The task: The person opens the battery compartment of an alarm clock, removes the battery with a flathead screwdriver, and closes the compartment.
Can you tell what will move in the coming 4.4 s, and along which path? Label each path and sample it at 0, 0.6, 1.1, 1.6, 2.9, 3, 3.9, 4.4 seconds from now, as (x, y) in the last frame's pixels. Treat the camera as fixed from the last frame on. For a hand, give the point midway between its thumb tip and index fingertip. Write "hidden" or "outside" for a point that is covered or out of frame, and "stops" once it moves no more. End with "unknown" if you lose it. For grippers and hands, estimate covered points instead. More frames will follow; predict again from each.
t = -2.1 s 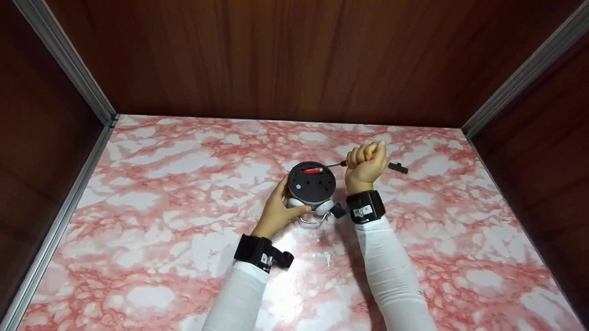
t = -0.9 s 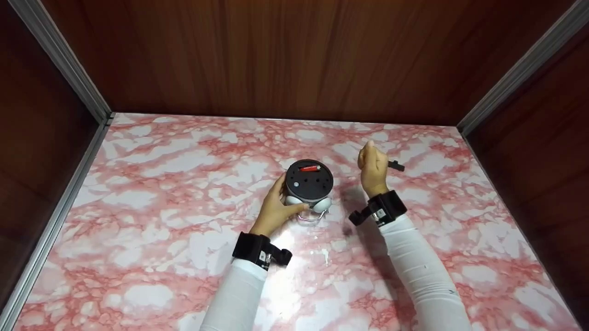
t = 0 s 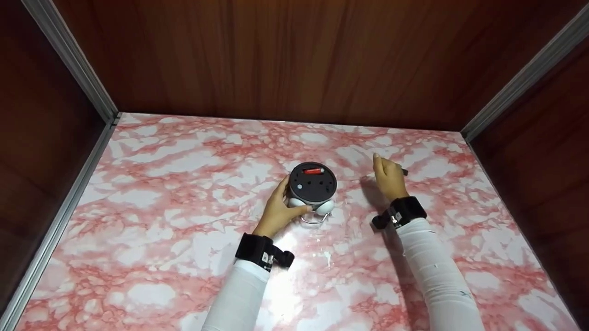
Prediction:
right hand: (383, 162) (376, 163) (366, 165) (367, 164) (370, 166) (370, 166) (368, 166) (364, 164)

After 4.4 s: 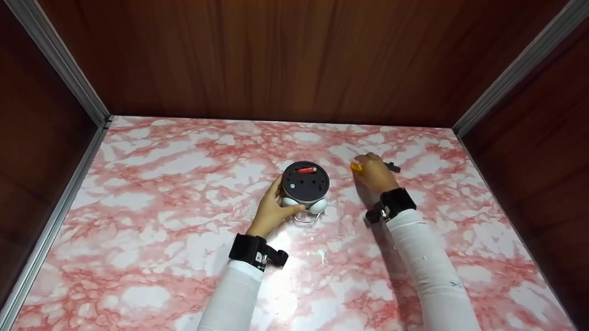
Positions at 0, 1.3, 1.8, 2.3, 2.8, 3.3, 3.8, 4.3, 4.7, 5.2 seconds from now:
twin-bell alarm clock: (306, 187) (304, 187) (304, 187) (303, 190) (303, 191) (306, 195) (307, 198) stops
red battery: (306, 170) (306, 170) (306, 170) (306, 170) (306, 170) (306, 170) (306, 170) (306, 170) (306, 170) (293, 186)
left hand: (298, 186) (297, 186) (291, 179) (283, 176) (282, 176) (289, 179) stops
right hand: (357, 162) (317, 181) (317, 181) (314, 183) (317, 184) (319, 187) (318, 189) (321, 190) (311, 182) (297, 181)

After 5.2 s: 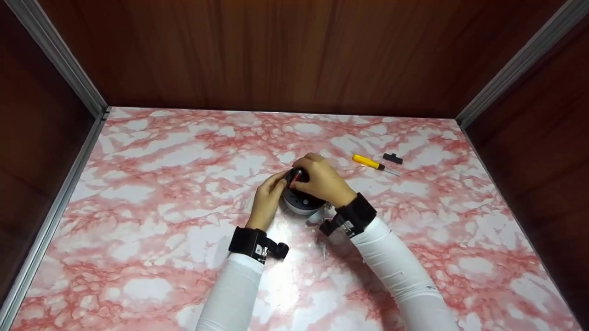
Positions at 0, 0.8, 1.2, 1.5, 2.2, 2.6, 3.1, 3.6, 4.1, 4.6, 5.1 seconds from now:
red battery: (295, 179) (297, 178) (295, 178) (297, 177) (300, 177) (301, 174) (304, 174) (304, 175) (311, 172) (329, 164) (342, 162)
right hand: (298, 173) (296, 177) (299, 176) (299, 176) (296, 177) (298, 175) (299, 176) (300, 176) (304, 172) (323, 164) (339, 161)

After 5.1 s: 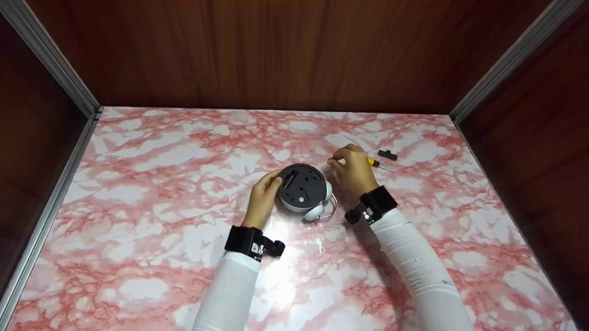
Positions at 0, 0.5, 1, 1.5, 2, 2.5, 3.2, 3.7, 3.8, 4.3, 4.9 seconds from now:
red battery: (334, 159) (346, 152) (350, 147) (355, 146) stops
right hand: (334, 158) (345, 152) (350, 145) (358, 144) stops

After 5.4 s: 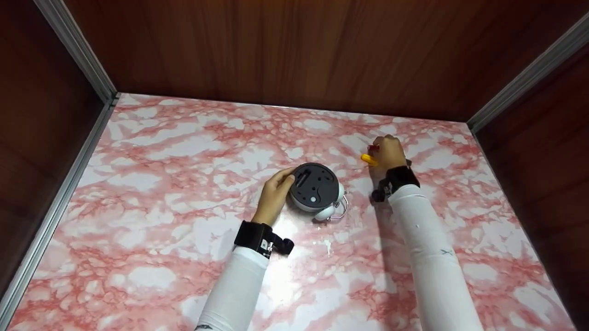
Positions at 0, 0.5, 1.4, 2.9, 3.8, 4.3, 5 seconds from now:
right hand: (377, 145) (375, 146) (352, 157) (328, 182) (321, 181) (323, 181) (337, 172)

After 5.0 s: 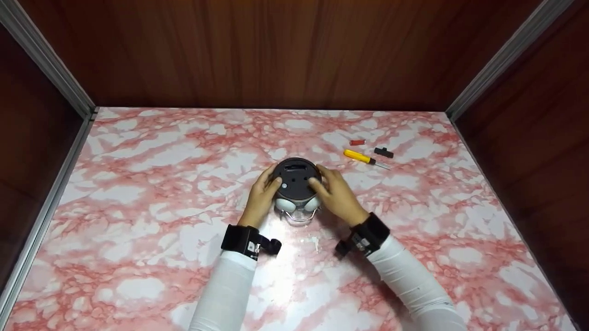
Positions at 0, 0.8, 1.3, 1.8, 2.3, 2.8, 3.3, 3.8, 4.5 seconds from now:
black battery cover: (384, 153) (377, 151) (382, 150) (381, 151) (380, 150) (381, 150) (379, 151) (363, 156) (321, 159)
right hand: (319, 170) (371, 146) (384, 146) (383, 149) (386, 149) (388, 147) (387, 145) (368, 147) (325, 150)

